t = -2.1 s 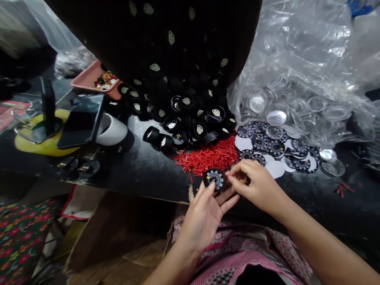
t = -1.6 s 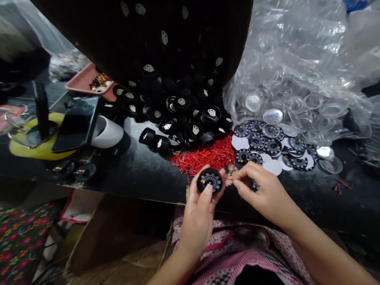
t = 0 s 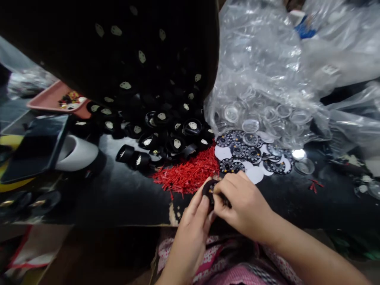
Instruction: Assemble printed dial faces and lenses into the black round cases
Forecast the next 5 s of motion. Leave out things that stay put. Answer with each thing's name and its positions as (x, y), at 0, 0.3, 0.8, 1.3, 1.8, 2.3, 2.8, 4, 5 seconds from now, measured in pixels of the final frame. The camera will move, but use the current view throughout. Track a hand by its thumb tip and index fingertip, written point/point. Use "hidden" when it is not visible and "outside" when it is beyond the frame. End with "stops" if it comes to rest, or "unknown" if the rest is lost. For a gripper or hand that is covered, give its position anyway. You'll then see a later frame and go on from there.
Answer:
black round case with dial: (211, 192) (213, 189) (219, 190) (214, 195) (218, 204) hidden hidden hidden hidden
black round case: (141, 161) (141, 161) (141, 161) (141, 161) (141, 161) (141, 161) (158, 188) (215, 188) (199, 200)
printed dial face: hidden hidden hidden hidden hidden hidden hidden (217, 188) (200, 201)
left hand: (208, 192)/(211, 183) (210, 188)/(212, 180) (210, 189)/(215, 179) (217, 192)/(216, 177) (223, 214)/(221, 193) (138, 177)/(129, 166) (157, 189)/(150, 178) (206, 186)/(211, 175) (202, 203)/(200, 191)
right hand: (218, 189)/(217, 198) (219, 188)/(219, 194) (259, 137)/(254, 134) (220, 185)/(211, 182) (216, 185)/(221, 201) (202, 204)/(203, 212) (225, 157)/(225, 147) (223, 179)/(220, 177) (226, 182)/(227, 184)

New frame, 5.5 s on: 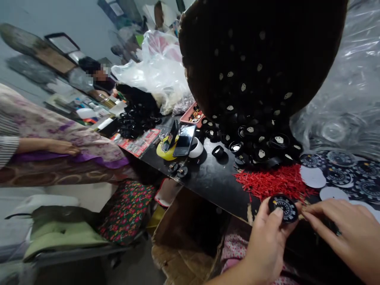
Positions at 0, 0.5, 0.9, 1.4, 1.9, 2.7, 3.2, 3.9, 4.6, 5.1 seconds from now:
black round case: (283, 209) (297, 205) (297, 206) (299, 210) (296, 207) (309, 210) (306, 207) (308, 219) hidden hidden
black round case: (218, 152) (218, 152) (218, 152) (218, 152) (218, 152) (218, 152) (218, 152) (218, 152) (218, 158) (278, 212)
printed dial face: (284, 210) (299, 204) (302, 208) hidden hidden (311, 212) (307, 206) hidden hidden hidden
clear round lens: hidden hidden hidden hidden hidden (364, 160) (307, 204) hidden hidden hidden
small red needle: (299, 211) (301, 209) (303, 213) hidden hidden (310, 211) hidden hidden hidden hidden
left hand: (282, 207)/(284, 200) (298, 207)/(295, 196) (304, 213)/(298, 202) (303, 216)/(300, 203) (297, 207)/(296, 199) (300, 204)/(303, 198) (291, 195)/(308, 199) (310, 228)/(308, 209) (226, 158)/(216, 147) (271, 196)/(278, 196)
right hand: (306, 219)/(308, 219) (310, 210)/(309, 217) (312, 214)/(316, 225) (312, 218)/(323, 236) (308, 210)/(305, 217) (349, 162)/(345, 156) (312, 217)/(309, 207) (314, 196)/(315, 220) (306, 224)/(303, 234) (340, 195)/(332, 186)

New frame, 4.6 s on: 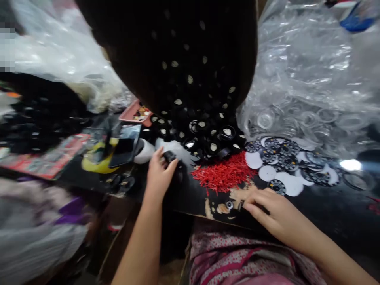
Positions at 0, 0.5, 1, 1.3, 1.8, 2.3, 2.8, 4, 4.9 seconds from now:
black round case: (169, 159) (229, 200) (231, 195) (233, 192) (243, 191) (244, 196) (222, 203) (235, 187) (238, 192)
printed dial face: hidden (259, 168) (257, 167) (252, 186) (250, 194) (246, 198) (223, 203) (236, 186) hidden
left hand: (178, 158)/(165, 147) (219, 189)/(227, 186) (220, 187)/(231, 186) (221, 189)/(230, 182) (239, 194)/(239, 182) (250, 201)/(247, 187) (222, 202)/(220, 193) (236, 186)/(233, 178) (241, 200)/(239, 187)
right hand: (246, 205)/(246, 214) (269, 172)/(265, 166) (262, 170)/(257, 165) (252, 188)/(248, 184) (250, 186)/(246, 184) (252, 194)/(250, 188) (240, 180)/(240, 179) (243, 190)/(245, 197) (248, 195)/(254, 209)

